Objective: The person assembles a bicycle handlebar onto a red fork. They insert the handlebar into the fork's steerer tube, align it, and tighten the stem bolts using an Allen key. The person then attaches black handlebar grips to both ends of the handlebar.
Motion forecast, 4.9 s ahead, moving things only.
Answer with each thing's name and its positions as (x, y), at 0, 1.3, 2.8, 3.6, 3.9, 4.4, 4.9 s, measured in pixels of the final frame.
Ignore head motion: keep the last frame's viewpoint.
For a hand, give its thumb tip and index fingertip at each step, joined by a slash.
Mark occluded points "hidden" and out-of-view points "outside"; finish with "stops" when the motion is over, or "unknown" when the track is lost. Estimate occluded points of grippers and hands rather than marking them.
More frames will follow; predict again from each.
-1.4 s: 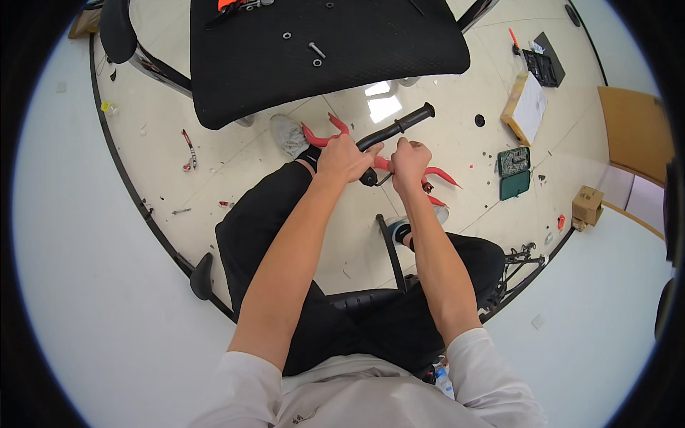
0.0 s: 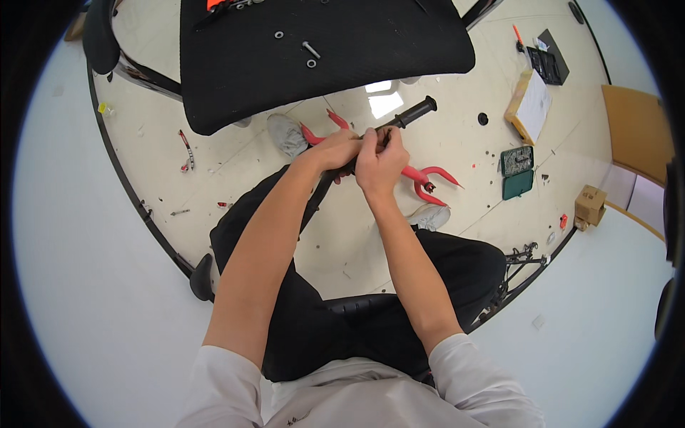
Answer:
red bicycle frame and fork with black handlebar: (351, 167) (364, 166) (363, 167) (362, 168) (363, 167) (364, 162) (355, 161)
black L-shaped Allen key: hidden (423, 160) (387, 179) stops
left hand: (367, 144)/(358, 161) (382, 138)/(358, 162) (382, 136)/(359, 159) (378, 137)/(360, 160) (379, 137)/(361, 156) (379, 131)/(358, 151) (349, 154)/(336, 177)
right hand: (369, 128)/(375, 139) (434, 107)/(431, 131) (421, 130)/(414, 148) (405, 119)/(387, 140) (420, 138)/(410, 152) (399, 168)/(410, 158) (385, 179)/(401, 172)

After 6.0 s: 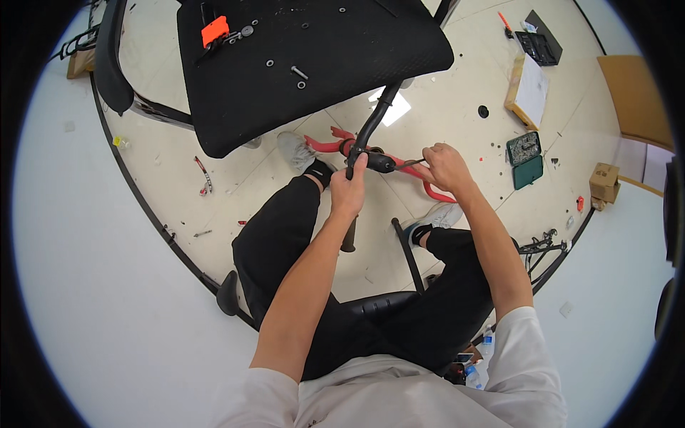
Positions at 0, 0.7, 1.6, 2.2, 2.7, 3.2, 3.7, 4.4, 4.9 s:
red bicycle frame and fork with black handlebar: (369, 158) (360, 161) (353, 168) (341, 170) (344, 165) (351, 168) (350, 169) (356, 163) (357, 167)
black L-shaped Allen key: (413, 163) (399, 155) (382, 170) (400, 160) (406, 150) (384, 170) (381, 179) stops
left hand: (364, 155)/(360, 186) (350, 159)/(352, 192) (341, 171)/(348, 201) (326, 169)/(331, 201) (331, 163)/(334, 196) (339, 164)/(341, 193) (336, 167)/(341, 197) (345, 159)/(350, 193) (343, 168)/(354, 200)
right hand: (413, 166)/(431, 163) (398, 150)/(413, 145) (378, 173)/(384, 169) (361, 178)/(368, 172) (366, 171)/(375, 167) (380, 175)/(395, 166) (375, 180)/(388, 188) (385, 178)/(395, 197) (381, 181)/(387, 208)

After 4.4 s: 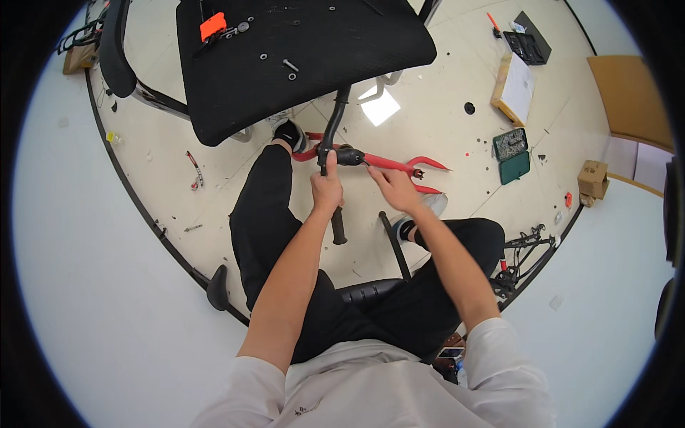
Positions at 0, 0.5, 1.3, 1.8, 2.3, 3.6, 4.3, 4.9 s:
red bicycle frame and fork with black handlebar: (342, 155) (343, 159) (340, 160) (341, 162) (344, 163) (339, 172) (341, 166) (337, 163)
black L-shaped Allen key: (369, 166) (368, 170) (361, 166) (368, 188) (367, 176) (343, 223) (353, 203) (360, 213)
left hand: (332, 151)/(337, 185) (330, 160)/(340, 191) (325, 162)/(338, 191) (330, 155)/(332, 191) (335, 158)/(329, 187) (337, 173)/(331, 201) (330, 162)/(334, 194) (323, 160)/(326, 192)
right hand: (370, 170)/(381, 188) (367, 172)/(373, 199) (366, 166)/(361, 198) (391, 195)/(383, 179) (379, 203)/(377, 199) (342, 225)/(353, 214) (364, 172)/(360, 179) (354, 163)/(356, 178)

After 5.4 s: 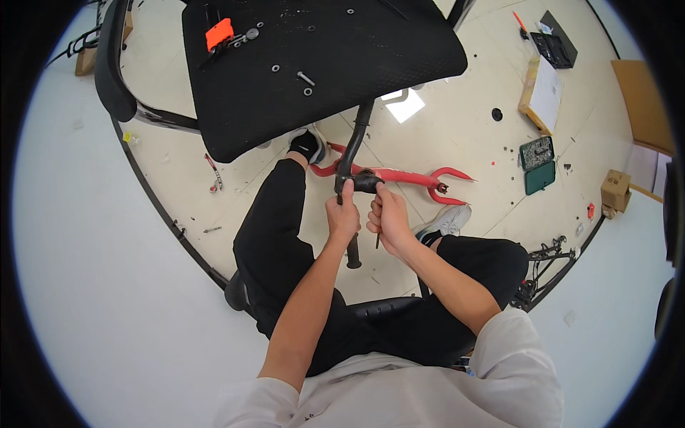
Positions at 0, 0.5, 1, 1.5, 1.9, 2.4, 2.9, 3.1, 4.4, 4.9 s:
red bicycle frame and fork with black handlebar: (360, 180) (359, 178) (355, 185) (360, 180) (365, 194) (354, 167) (356, 173) (349, 175) (387, 269) (375, 287)
black L-shaped Allen key: (378, 235) (404, 164) hidden hidden hidden hidden (390, 183) (389, 157) (438, 247) (442, 272)
left hand: (347, 178)/(349, 210) (349, 179)/(348, 208) (367, 200)/(346, 201) (324, 223)/(311, 216) (308, 198)/(306, 184) (352, 218)/(340, 227) (368, 222)/(363, 234) (349, 225)/(343, 235) (333, 305)/(325, 303) (313, 309)/(306, 315)
right hand: (380, 183)/(383, 202) (386, 167)/(387, 171) (402, 172)/(400, 156) (403, 168)/(410, 156) (400, 209)/(408, 200) (388, 125)/(380, 113) (381, 193)/(386, 174) (379, 172)/(384, 153) (451, 258)/(454, 245) (459, 278)/(464, 274)

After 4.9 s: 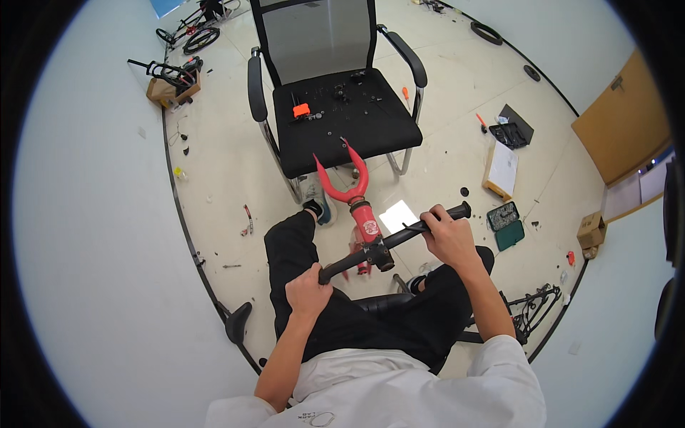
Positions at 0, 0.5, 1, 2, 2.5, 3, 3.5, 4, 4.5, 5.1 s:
red bicycle frame and fork with black handlebar: (372, 240) (363, 226) (385, 223) (386, 209) (373, 215) (412, 211) (366, 215) (438, 216) (372, 218) (376, 230)
black L-shaped Allen key: (413, 228) (407, 226) (430, 209) (438, 197) (424, 205) (462, 203) (417, 206) (487, 215) (429, 212) (426, 228)
left hand: (325, 274)/(320, 276) (307, 235)/(296, 239) (327, 249)/(324, 246) (319, 231)/(313, 227) (303, 237)/(299, 235) (342, 235)/(339, 228) (294, 235)/(287, 233) (365, 228)/(360, 225) (304, 230)/(294, 235) (313, 241)/(300, 247)
right hand: (425, 232)/(425, 220) (411, 237)/(415, 227) (444, 217)/(451, 211) (455, 208)/(461, 205) (439, 217)/(445, 213) (476, 214)/(485, 211) (430, 217)/(440, 214) (496, 224)/(504, 225) (438, 217)/(446, 217) (438, 235)/(444, 234)

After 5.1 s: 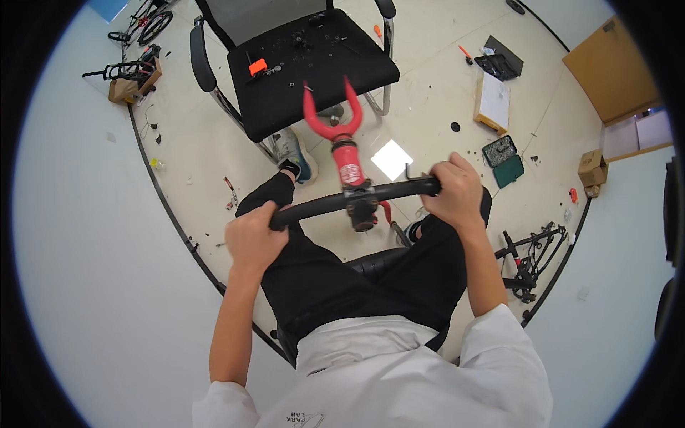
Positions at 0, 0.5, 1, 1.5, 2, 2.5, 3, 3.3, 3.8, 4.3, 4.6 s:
red bicycle frame and fork with black handlebar: (354, 186) (381, 191) (351, 202) (348, 199) (349, 174) (344, 189) (345, 173) (343, 163) (352, 202) (357, 214) (359, 209)
black L-shaped Allen key: (413, 177) (437, 183) (404, 190) (403, 189) (407, 165) (393, 182) (397, 167) (397, 160) (399, 198) (391, 220) (393, 218)
left hand: (285, 210)/(272, 221) (308, 210)/(296, 215) (285, 232)/(278, 232) (287, 225)/(273, 234) (284, 200)/(268, 214) (289, 209)/(276, 222) (286, 192)/(273, 207) (289, 187)/(277, 201) (301, 225)/(292, 237) (313, 235)/(299, 245) (315, 232)/(301, 237)
right hand: (429, 183)/(436, 181) (448, 187)/(456, 188) (417, 194)/(426, 193) (419, 193)/(429, 193) (420, 163)/(432, 168) (405, 175)/(413, 180) (408, 160)/(416, 166) (404, 153)/(413, 160) (407, 202)/(413, 201) (408, 228)/(410, 223) (409, 223)/(408, 218)

